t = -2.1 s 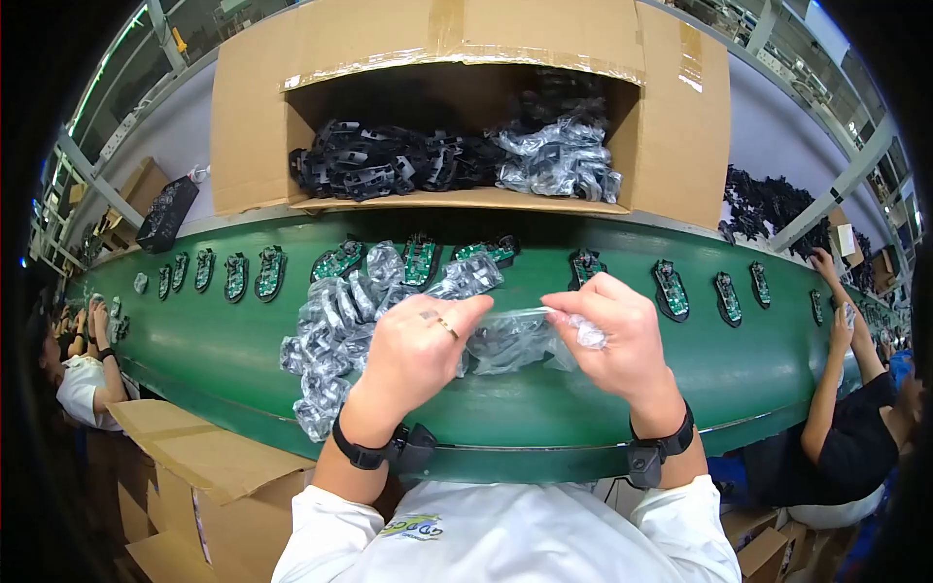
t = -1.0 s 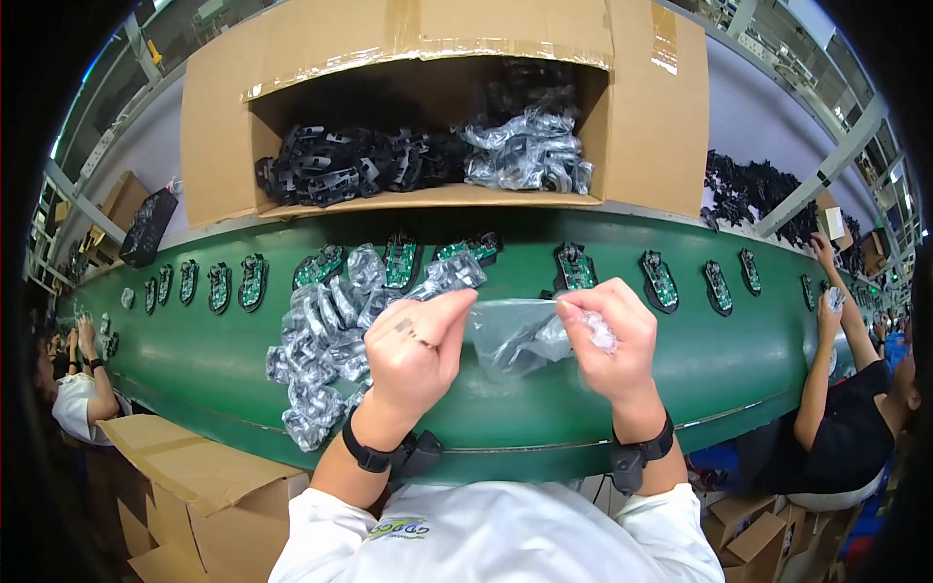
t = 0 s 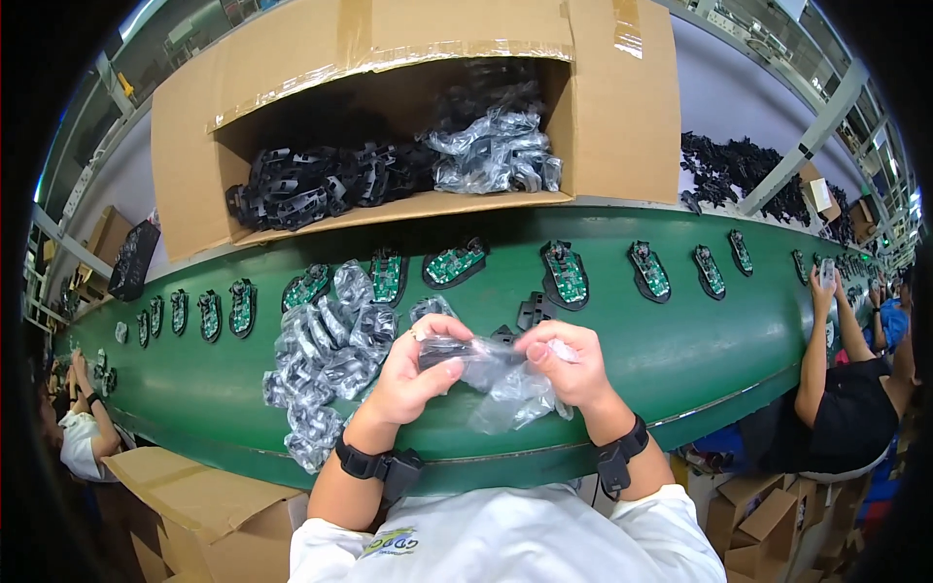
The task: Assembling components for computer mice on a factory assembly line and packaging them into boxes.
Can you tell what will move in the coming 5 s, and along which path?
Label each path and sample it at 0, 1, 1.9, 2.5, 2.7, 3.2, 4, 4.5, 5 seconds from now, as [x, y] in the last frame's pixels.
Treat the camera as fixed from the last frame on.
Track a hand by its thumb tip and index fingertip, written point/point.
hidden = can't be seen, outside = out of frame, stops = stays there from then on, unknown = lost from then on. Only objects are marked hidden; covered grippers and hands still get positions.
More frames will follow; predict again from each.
crumpled wad of clear plastic bags: [561, 351] [564, 345] [541, 394] [548, 413] [497, 319] [471, 368] [482, 418] [489, 433] [475, 418]
clear bag of black mouse parts: [469, 357] [497, 340] hidden hidden hidden hidden hidden hidden hidden
clear bag of black mouse parts: [433, 312] [433, 312] [433, 312] [433, 312] [433, 312] [397, 336] [416, 391] [414, 411] [400, 406]
pile of bagged mouse parts: [321, 372] [321, 372] [321, 372] [321, 372] [308, 365] [235, 378] stops
left hand: [461, 363]/[468, 337] [486, 385]/[498, 360] [542, 398]/[540, 375] [468, 421]/[473, 371] [393, 411]/[402, 376] [400, 396]/[359, 329] [404, 424]/[391, 387] [416, 430]/[412, 416] [389, 424]/[389, 411]
right hand: [519, 355]/[516, 338] [527, 329]/[546, 331] [539, 403]/[567, 356] [552, 373]/[542, 379] [463, 330]/[470, 304] [427, 349]/[440, 346] [448, 358]/[441, 342] [462, 378]/[453, 371] [445, 400]/[441, 362]

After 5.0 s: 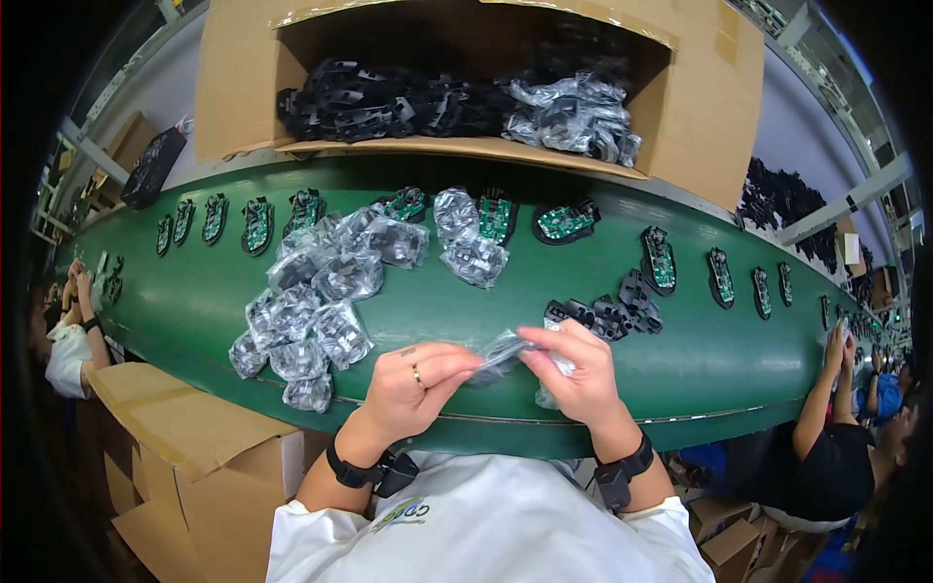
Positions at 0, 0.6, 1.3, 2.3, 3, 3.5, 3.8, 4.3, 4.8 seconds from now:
crumpled wad of clear plastic bags: [555, 376] [573, 361] [578, 365] [655, 341] [582, 376] [489, 79] [512, 179] [538, 340] [521, 367]
clear bag of black mouse parts: [501, 356] [510, 342] [556, 375] hidden hidden hidden hidden hidden hidden
clear bag of black mouse parts: [475, 259] [475, 259] [475, 259] [475, 259] [475, 259] [475, 259] [476, 267] [501, 301] [464, 329]
bunch of black plastic mouse parts: [609, 312] [609, 312] [609, 312] [609, 312] [546, 362] [365, 92] [365, 92] hidden hidden
left hand: [468, 372]/[473, 358] [459, 349]/[450, 346] [557, 428]/[547, 397] [521, 381]/[535, 298] [525, 372]/[551, 328] [402, 98]/[333, 27] [441, 279]/[440, 218] [494, 344]/[483, 265] [441, 310]/[434, 281]
right hand: [525, 354]/[532, 315] [536, 346]/[539, 330] [597, 373]/[598, 358] [624, 343]/[656, 289] [551, 386]/[565, 346] [477, 87]/[481, 41] [487, 293]/[491, 255] [507, 326]/[509, 313] [503, 333]/[498, 300]

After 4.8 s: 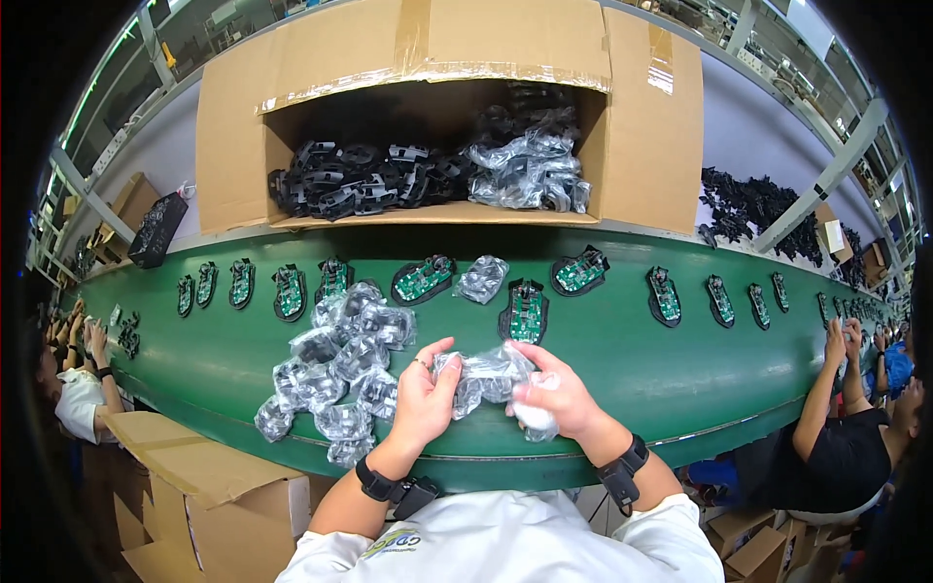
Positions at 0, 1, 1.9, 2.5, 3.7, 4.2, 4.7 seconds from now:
crumpled wad of clear plastic bags: [536, 405] hidden [561, 383] [498, 411] [503, 366] [503, 423] [495, 442]
clear bag of black mouse parts: [481, 278] [481, 278] [493, 273] [448, 325] [457, 410] [466, 407] hidden
clear bag of black mouse parts: hidden hidden hidden [404, 400] [404, 400] [404, 400] [403, 368]
bunch of black plastic mouse parts: hidden hidden [517, 369] [471, 376] hidden [444, 347] [444, 347]
left hand: [459, 363]/[449, 338] [452, 383]/[446, 380] [508, 326]/[519, 285] [437, 315]/[435, 334] [430, 390]/[431, 386] [473, 448]/[485, 424] [406, 379]/[411, 371]
right hand: [518, 377]/[509, 349] [507, 375]/[500, 360] [553, 351]/[549, 352] [483, 418]/[492, 372] [476, 368]/[468, 352] [458, 440]/[485, 411] [464, 437]/[475, 412]

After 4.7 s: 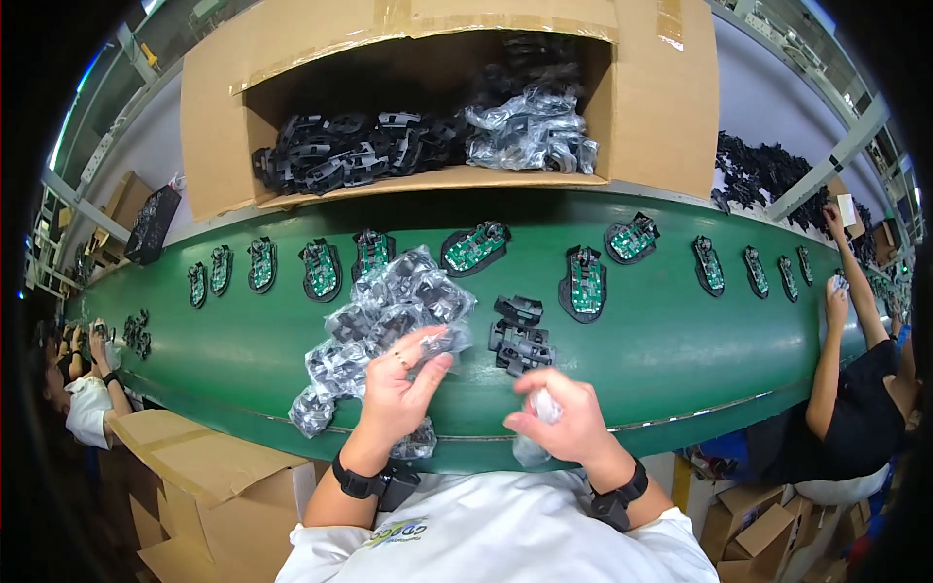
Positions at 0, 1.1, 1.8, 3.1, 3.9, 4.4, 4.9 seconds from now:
crumpled wad of clear plastic bags: [539, 415] [596, 347] [609, 350] [435, 336] [548, 338] [554, 363] [506, 378]
clear bag of black mouse parts: [439, 344] [527, 363] [524, 356] [480, 377] [502, 406] [505, 424] [494, 440]
clear bag of black mouse parts: hidden hidden hidden [416, 288] [472, 347] [471, 369] [441, 348]
pile of bagged mouse parts: [373, 335] [373, 335] [373, 335] [306, 365] [288, 357] [262, 366] [262, 366]
left hand: [443, 356]/[447, 347] [506, 399]/[495, 372] [465, 353]/[475, 335] [397, 414]/[368, 335] [438, 379]/[432, 332] [466, 385]/[459, 329] [413, 331]/[428, 318]
right hand: [508, 413]/[517, 386] [569, 338]/[571, 332] [593, 331]/[596, 321] [444, 360]/[406, 296] [508, 340]/[511, 319] [519, 364]/[513, 344] [471, 393]/[488, 313]

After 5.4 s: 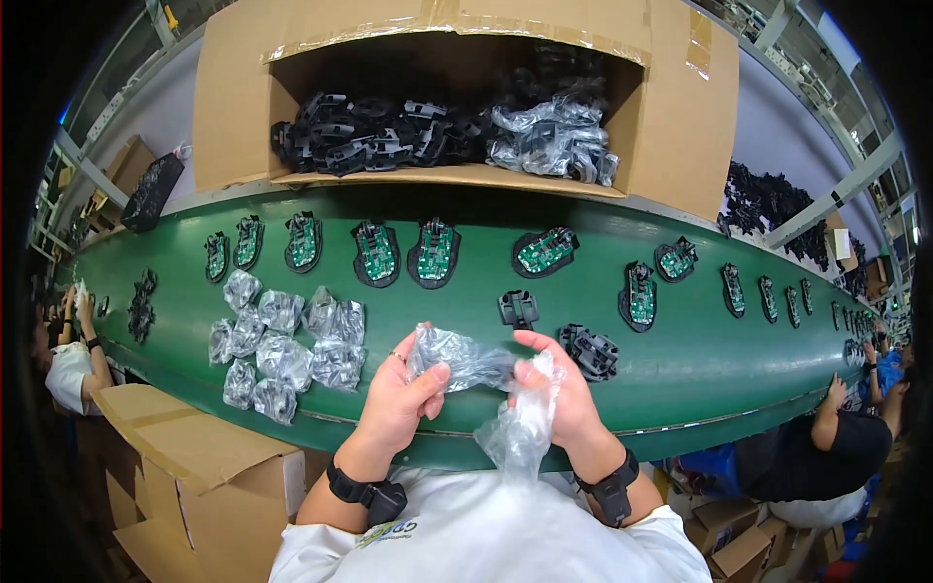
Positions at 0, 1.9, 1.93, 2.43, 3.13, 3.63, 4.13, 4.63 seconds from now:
crumpled wad of clear plastic bags: [536, 382] [486, 380] [480, 375] [476, 408] [609, 368] [555, 369] [510, 271] [446, 148]
bunch of black plastic mouse parts: [586, 351] [586, 351] [586, 351] [586, 351] [583, 364] [537, 360] [551, 358] [368, 125]
left hand: [444, 358]/[432, 325] [503, 411]/[501, 384] [496, 405]/[496, 381] [490, 429]/[480, 346] [510, 402]/[535, 316] [533, 391]/[548, 338] [513, 373]/[538, 327] [347, 141]/[293, 94]
right hand: [514, 369]/[515, 335] [485, 401]/[512, 324] [484, 410]/[518, 334] [456, 429]/[448, 406] [581, 404]/[618, 327] [536, 385]/[567, 330] [517, 375]/[547, 309] [423, 159]/[437, 117]

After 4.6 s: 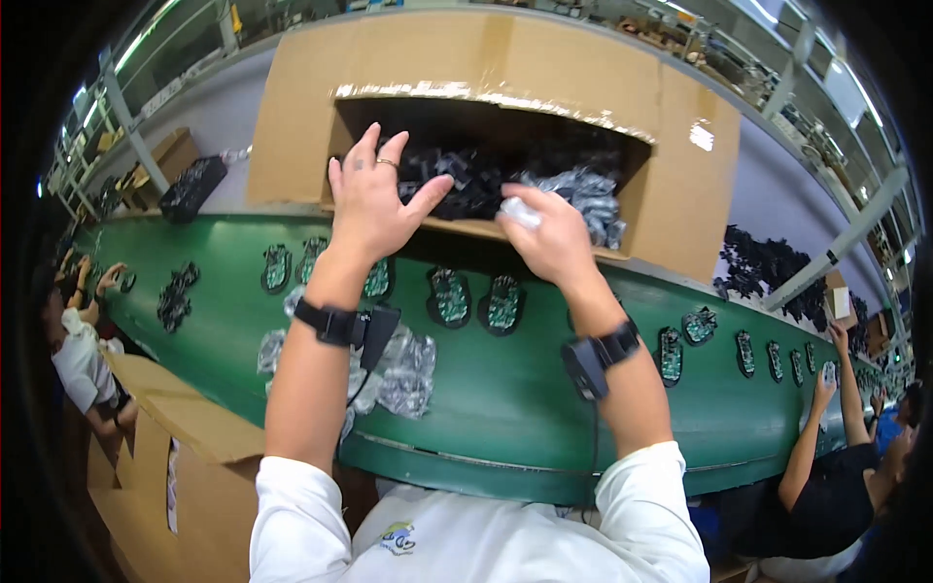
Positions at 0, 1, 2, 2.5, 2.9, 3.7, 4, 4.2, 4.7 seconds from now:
crumpled wad of clear plastic bags: [519, 214] [437, 360] [495, 391] [509, 379] [531, 372] [497, 390] [461, 367] [463, 376] [500, 397]
clear bag of black mouse parts: [407, 391] [391, 355] [443, 402] [461, 389] [471, 370] [505, 393] hidden hidden hidden
pile of bagged mouse parts: [350, 372] [282, 357] [291, 359] stops
left hand: [440, 192]/[394, 137] [362, 366]/[350, 332] [438, 374]/[438, 373] [446, 382]/[449, 374] [419, 375]/[418, 369] [514, 409]/[496, 362] [467, 381]/[463, 364] [481, 404]/[480, 376] [341, 308]/[338, 306]
right hand: [499, 221]/[514, 186] [422, 370]/[421, 355] [470, 399]/[467, 389] [486, 383]/[481, 364] [509, 362]/[508, 353] [532, 371]/[504, 372] [459, 425]/[473, 365] [454, 412]/[436, 378] [503, 388]/[495, 389]

